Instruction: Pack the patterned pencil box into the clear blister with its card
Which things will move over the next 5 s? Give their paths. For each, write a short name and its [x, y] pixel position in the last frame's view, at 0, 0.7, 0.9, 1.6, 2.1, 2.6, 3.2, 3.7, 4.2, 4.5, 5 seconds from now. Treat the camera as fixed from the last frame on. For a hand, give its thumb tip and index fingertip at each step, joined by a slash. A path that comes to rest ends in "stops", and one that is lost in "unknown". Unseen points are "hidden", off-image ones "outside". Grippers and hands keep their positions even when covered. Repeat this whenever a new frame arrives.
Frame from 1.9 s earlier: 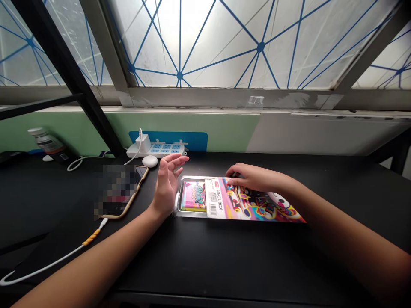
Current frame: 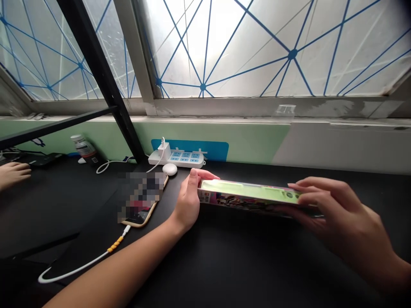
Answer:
patterned pencil box: [249, 195] [246, 208] [242, 207] [257, 205] [259, 205] [239, 212] hidden hidden hidden [227, 200] [237, 202]
clear plastic blister: [250, 196] [250, 211] [246, 210] [259, 207] [262, 205] hidden hidden hidden hidden [226, 200] [237, 202]
printed backing card: [250, 206] [248, 228] [248, 229] [258, 196] [259, 198] [239, 196] [245, 199] [254, 202] [268, 204] [286, 207] [308, 210]
left hand: [195, 167]/[214, 178] [229, 214]/[225, 185] [230, 217]/[224, 186] [235, 221]/[232, 183] [229, 202]/[236, 180] [225, 211]/[229, 207] [234, 216]/[222, 184] unknown
right hand: [287, 203]/[297, 203] [266, 226]/[265, 222] [268, 220]/[262, 199] [274, 211]/[273, 181] [282, 209]/[284, 197] [274, 215]/[263, 202] [259, 233]/[244, 200] [288, 242]/[265, 203] [257, 239]/[246, 196] [282, 235]/[266, 200] [277, 238]/[260, 199]

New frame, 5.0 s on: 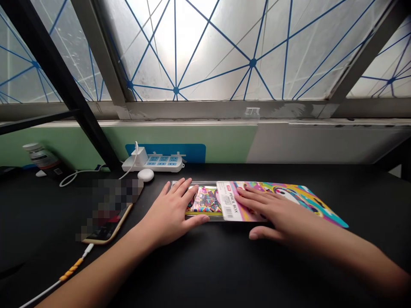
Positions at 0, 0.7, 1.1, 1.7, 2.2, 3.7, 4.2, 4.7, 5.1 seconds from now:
patterned pencil box: [212, 202] [203, 195] [193, 191] [206, 188] [210, 190] [212, 190] [207, 189] [217, 217] [217, 240]
clear plastic blister: [212, 202] [206, 197] [196, 193] [211, 190] stops
printed backing card: [276, 202] [276, 200] [293, 200] [255, 261] [216, 234] stops
left hand: [208, 217]/[198, 187] [188, 197]/[185, 185] [179, 189]/[175, 184] [185, 191]/[186, 180] [188, 193]/[190, 180] [190, 194]/[188, 178] [186, 190]/[182, 168] [169, 228]/[184, 223] [176, 264]/[182, 226]
right hand: [248, 234]/[233, 196] [246, 211]/[228, 190] [257, 200]/[238, 186] [202, 291]/[184, 259] [173, 263]/[165, 237] [227, 198]/[226, 181] [227, 199]/[229, 179] [266, 226]/[251, 214] [256, 262]/[250, 240]

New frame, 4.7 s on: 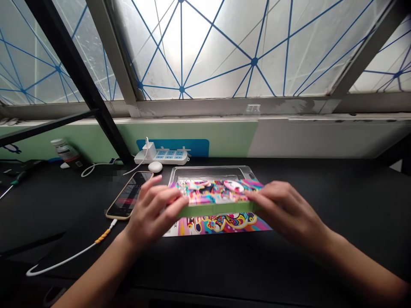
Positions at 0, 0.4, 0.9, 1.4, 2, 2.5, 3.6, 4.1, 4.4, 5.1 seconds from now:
patterned pencil box: [217, 197] [217, 217] [224, 224] [226, 219] [225, 216] [227, 221] [220, 218] [225, 221] [226, 217] [221, 194]
left hand: [179, 205]/[191, 200] [184, 235]/[189, 207] [181, 237]/[176, 189] [182, 235]/[173, 187] [185, 221]/[189, 215] [186, 235]/[184, 197] [173, 217]/[184, 201] [184, 234]/[184, 196] [170, 212]/[181, 197] [184, 205]/[180, 175]
right hand: [258, 205]/[245, 194] [249, 234]/[245, 217] [258, 214]/[251, 205] [272, 196]/[262, 183] [261, 208]/[256, 196] [253, 200]/[254, 201] [223, 217]/[220, 216] [271, 265]/[259, 197] [270, 232]/[259, 197] [257, 209]/[254, 181]

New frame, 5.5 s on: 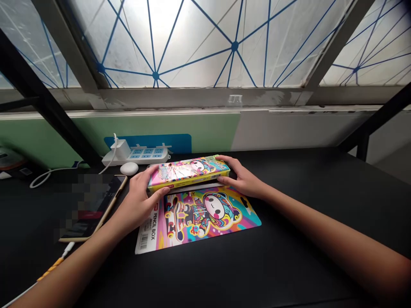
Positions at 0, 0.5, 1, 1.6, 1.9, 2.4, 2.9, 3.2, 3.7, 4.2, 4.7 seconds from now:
patterned pencil box: [189, 173] [192, 176] [188, 177] [183, 176] [182, 183] [182, 196] [186, 196] [185, 197] [204, 210] [207, 213] hidden
clear plastic blister: [193, 180] [193, 180] [193, 180] [189, 176] [187, 183] [189, 198] [194, 197] [193, 198] [211, 212] [207, 219] hidden
printed backing card: [199, 217] [199, 217] [201, 218] [217, 240] [243, 207] [258, 201] [269, 194] [264, 201] [264, 215] [268, 210] [218, 207]
left hand: [166, 185]/[158, 165] [167, 185]/[166, 173] [173, 186]/[175, 177] [174, 188]/[176, 172] [171, 186]/[175, 183] [179, 200]/[180, 184] [177, 202]/[180, 185] [179, 202]/[181, 186] [195, 221]/[201, 195] [150, 189]/[170, 169] [136, 185]/[160, 169]
right hand: [220, 178]/[217, 158] [223, 182]/[219, 173] [209, 260]/[193, 208] [208, 210]/[221, 207] [233, 181]/[246, 185] [232, 188]/[238, 187] [242, 183]/[251, 185] [236, 184]/[249, 187] [232, 194]/[244, 196] [240, 196]/[238, 191] [181, 195]/[190, 190]

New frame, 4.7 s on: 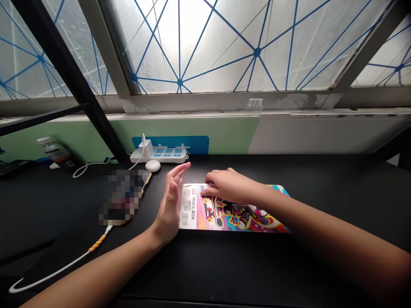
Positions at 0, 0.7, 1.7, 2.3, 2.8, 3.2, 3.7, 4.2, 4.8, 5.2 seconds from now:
patterned pencil box: hidden hidden [220, 190] [218, 195] [222, 194] [226, 191] [228, 187] [230, 195] hidden hidden
clear plastic blister: hidden hidden [223, 193] [221, 198] [226, 197] [230, 190] [231, 186] [232, 194] hidden hidden
printed backing card: [236, 207] [239, 210] [225, 203] [224, 214] [227, 208] [231, 181] [233, 179] [233, 186] [228, 193] [229, 192]
left hand: [171, 179]/[186, 166] [192, 180]/[186, 171] [175, 171]/[179, 180] [199, 209]/[197, 182] [203, 209]/[203, 177] [201, 194]/[196, 163] [196, 193]/[194, 180] [195, 196]/[199, 190] [196, 211]/[206, 197] [199, 213]/[197, 175]
right hand: [203, 192]/[210, 189] [269, 202]/[263, 194] [264, 201]/[277, 203] [254, 210]/[254, 201] [259, 192]/[256, 171] [263, 194]/[266, 168] [267, 194]/[270, 171] [270, 204]/[261, 185] [266, 213]/[251, 190] [243, 220]/[231, 190]

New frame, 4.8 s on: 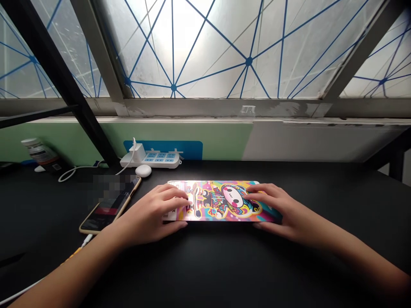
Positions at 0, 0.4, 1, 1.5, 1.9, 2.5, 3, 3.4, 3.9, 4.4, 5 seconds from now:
patterned pencil box: hidden hidden hidden hidden [189, 200] [200, 200] [199, 196] [192, 192] [183, 190] [198, 187] [206, 188]
clear plastic blister: hidden hidden hidden hidden [189, 201] [199, 199] [199, 196] [194, 194] [187, 191] [200, 187] [212, 188]
printed backing card: [217, 201] [219, 200] [223, 200] [223, 199] [254, 200] [255, 195] [260, 195] [274, 197] [284, 194] [242, 225] [217, 232]
left hand: [183, 220]/[194, 205] [186, 223]/[186, 182] [187, 223]/[186, 182] [187, 224]/[185, 182] [187, 224]/[186, 185] [202, 222]/[202, 189] [214, 215]/[201, 183] [196, 201]/[188, 182] [185, 190]/[179, 184] [189, 186]/[186, 164] [191, 194]/[192, 181]
right hand: [257, 224]/[242, 198] [233, 231]/[221, 198] [187, 234]/[177, 197] [198, 243]/[180, 197] [239, 235]/[218, 197] [224, 226]/[215, 192] [231, 218]/[219, 192] [243, 215]/[232, 193] [259, 203]/[241, 191] [230, 258]/[198, 238] [161, 274]/[154, 242]

